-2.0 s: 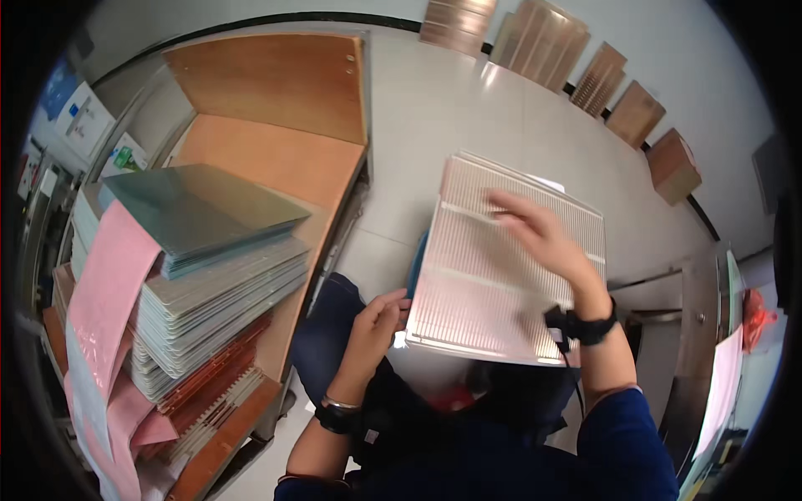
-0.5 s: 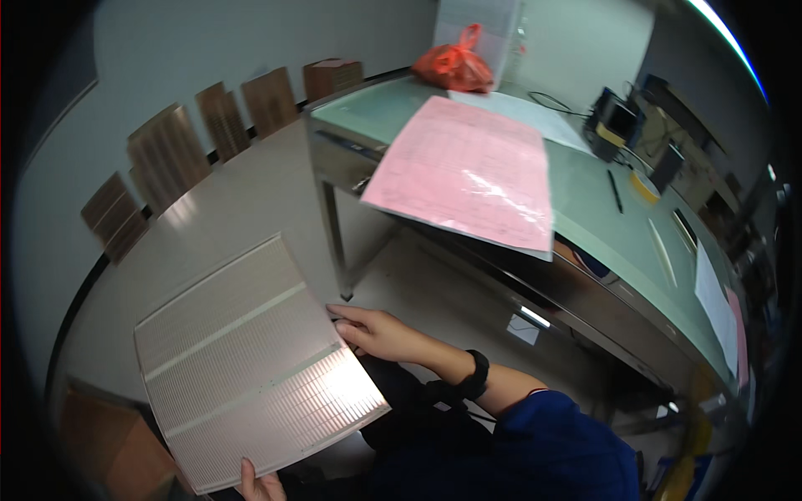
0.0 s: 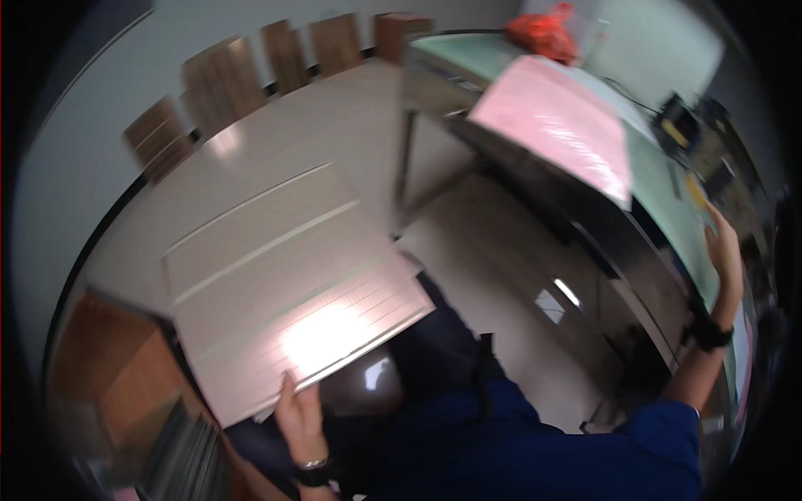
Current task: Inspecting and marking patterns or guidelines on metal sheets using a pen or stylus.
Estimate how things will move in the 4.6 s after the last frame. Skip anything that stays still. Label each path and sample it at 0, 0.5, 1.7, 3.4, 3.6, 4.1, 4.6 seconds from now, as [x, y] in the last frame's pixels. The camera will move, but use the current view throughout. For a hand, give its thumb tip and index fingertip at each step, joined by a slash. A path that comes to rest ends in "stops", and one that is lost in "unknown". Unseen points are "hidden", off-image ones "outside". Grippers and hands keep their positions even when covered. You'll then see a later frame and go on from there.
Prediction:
striped copper sheet: [291, 291] [284, 309] [291, 308] [291, 308] [290, 307] [291, 306] hidden
white pen-shaped stylus: hidden hidden [373, 362] [363, 338] [359, 337] [355, 321] [352, 320]
left hand: [283, 376]/[280, 357] [293, 387]/[291, 373] [327, 393]/[327, 377] stops
right hand: [707, 226]/[706, 204] [638, 177]/[628, 154] [349, 380]/[345, 372] [330, 358]/[332, 351] [337, 355]/[335, 348] [334, 342]/[334, 336] [333, 339]/[334, 335]

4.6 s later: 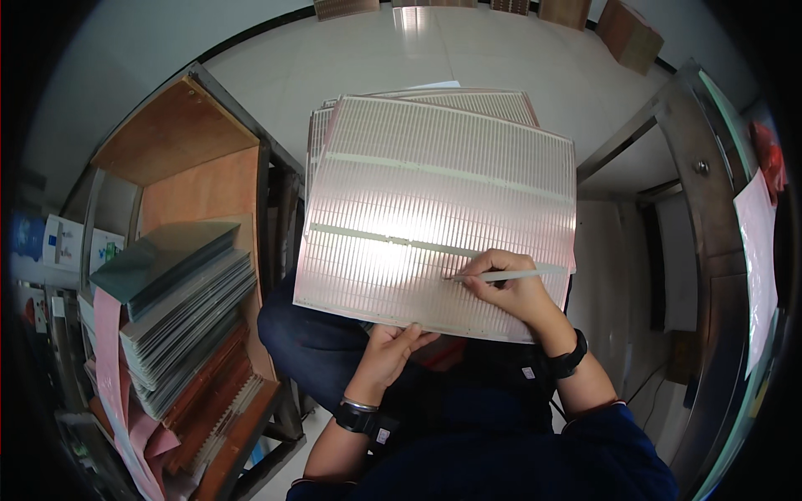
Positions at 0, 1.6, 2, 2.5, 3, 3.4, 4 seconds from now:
white pen-shaped stylus: [499, 276] [438, 275] [439, 279] [443, 272] [428, 295] [432, 293] [436, 282]
right hand: [468, 280]/[471, 276] [403, 286]/[408, 277] [407, 285]/[414, 281] [408, 275]/[414, 270] [395, 304]/[399, 300] [398, 300]/[404, 297] [398, 288]/[403, 282]

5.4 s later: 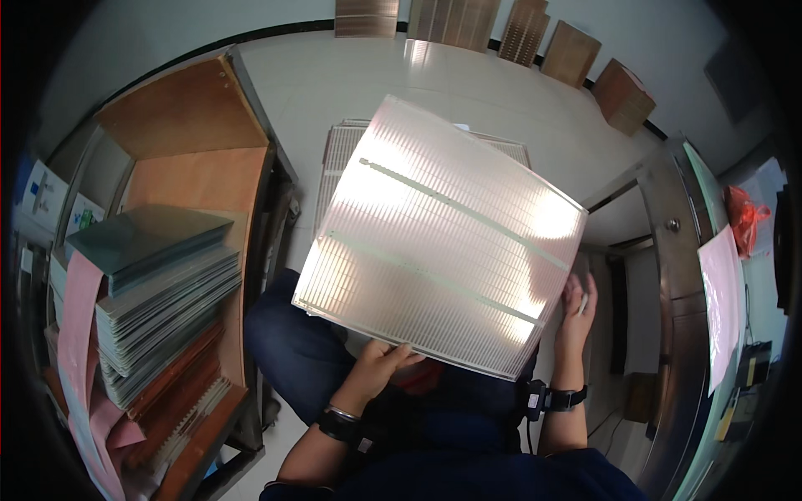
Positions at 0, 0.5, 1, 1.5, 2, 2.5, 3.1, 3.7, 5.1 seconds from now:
striped copper sheet: [441, 238] [458, 241] [408, 201] [403, 205] [423, 205] [429, 146] [447, 209] [451, 226] [425, 174]
white pen-shaped stylus: [584, 302] [588, 315] [590, 312] [595, 303] [597, 315] [560, 304] [634, 309] [625, 299] [575, 295]
left hand: [408, 344]/[420, 334] [385, 331]/[396, 312] [344, 312]/[346, 286] [269, 276]/[290, 260] [257, 278]/[280, 265] [238, 302]/[273, 251] [286, 282]/[300, 257] [263, 276]/[279, 257] [242, 302]/[258, 255]
right hand: [581, 286]/[586, 273] [582, 282]/[572, 266] [575, 268]/[561, 254] [579, 261]/[557, 242] [580, 275]/[555, 254] [541, 281]/[528, 242] [627, 269]/[620, 246] [609, 258]/[581, 241] [558, 282]/[555, 246]

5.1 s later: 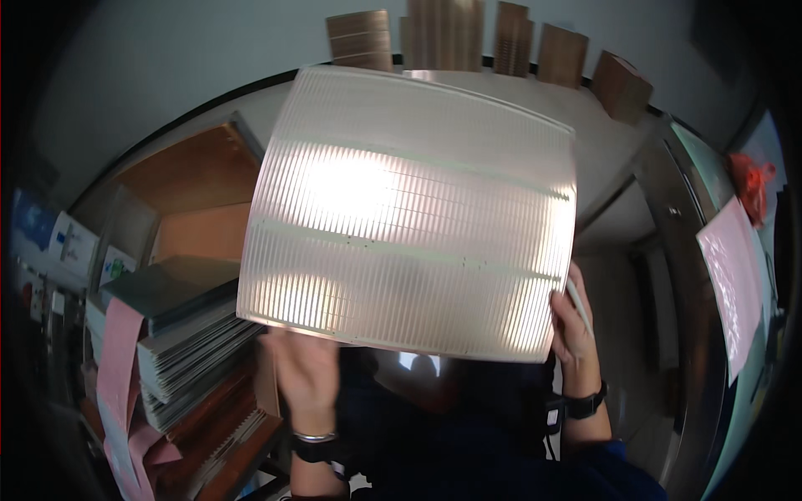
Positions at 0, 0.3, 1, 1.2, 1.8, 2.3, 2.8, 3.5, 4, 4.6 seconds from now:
striped copper sheet: [414, 213] [383, 227] [355, 225] [303, 219] [401, 295] [403, 303] [400, 299] stops
white pen-shaped stylus: [578, 304] [570, 318] [533, 326] [493, 298] [570, 298] [518, 295] [520, 286] stops
left hand: [268, 336]/[279, 296] [328, 332]/[323, 302] [281, 313]/[280, 289] [250, 328]/[245, 305] [307, 327]/[313, 310] [313, 334]/[305, 322] stops
right hand: [558, 294]/[554, 259] [545, 306]/[540, 277] [500, 318]/[482, 302] [455, 295]/[440, 283] [566, 276]/[552, 254] [494, 273]/[498, 266] [499, 262]/[501, 258] stops

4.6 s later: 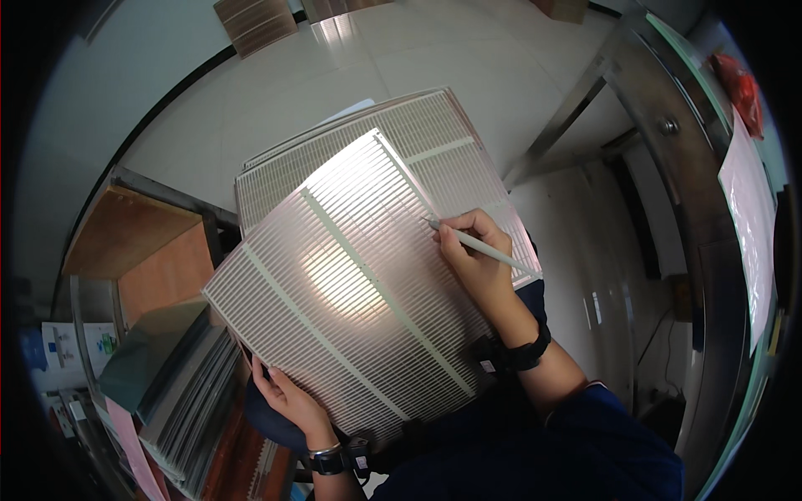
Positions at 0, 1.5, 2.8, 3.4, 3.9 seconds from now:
striped copper sheet: [348, 286] [259, 231] [326, 284] [342, 274] [353, 271]
white pen-shaped stylus: [477, 245] [505, 269] [558, 242] [391, 446] [413, 351]
left hand: [270, 369]/[258, 354] [311, 405]/[303, 372] [242, 387]/[259, 380] [255, 376]/[267, 372] [263, 369]/[269, 368]
right hand: [441, 228]/[444, 226] [465, 243]/[445, 211] [525, 218]/[512, 188] [373, 450]/[346, 446] [381, 371]/[381, 363]

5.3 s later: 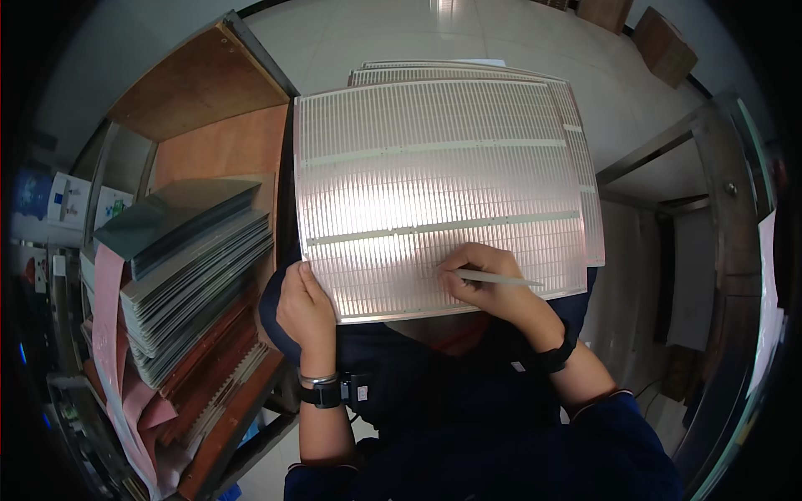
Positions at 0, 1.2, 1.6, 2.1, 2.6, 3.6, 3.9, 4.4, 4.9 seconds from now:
striped copper sheet: hidden [430, 191] [444, 189] [454, 190] [450, 220] [452, 231] [452, 231] [453, 219] [468, 239]
white pen-shaped stylus: [490, 277] [585, 251] [631, 244] [634, 257] [514, 253] [522, 254] [522, 252] [629, 248] [470, 230]
right hand: [449, 282]/[450, 273] [579, 208]/[575, 190] [621, 211]/[612, 189] [628, 227]/[619, 199] [484, 245]/[484, 234] [484, 243]/[491, 242] [483, 241]/[490, 239] [628, 212]/[626, 193] [437, 228]/[436, 219]

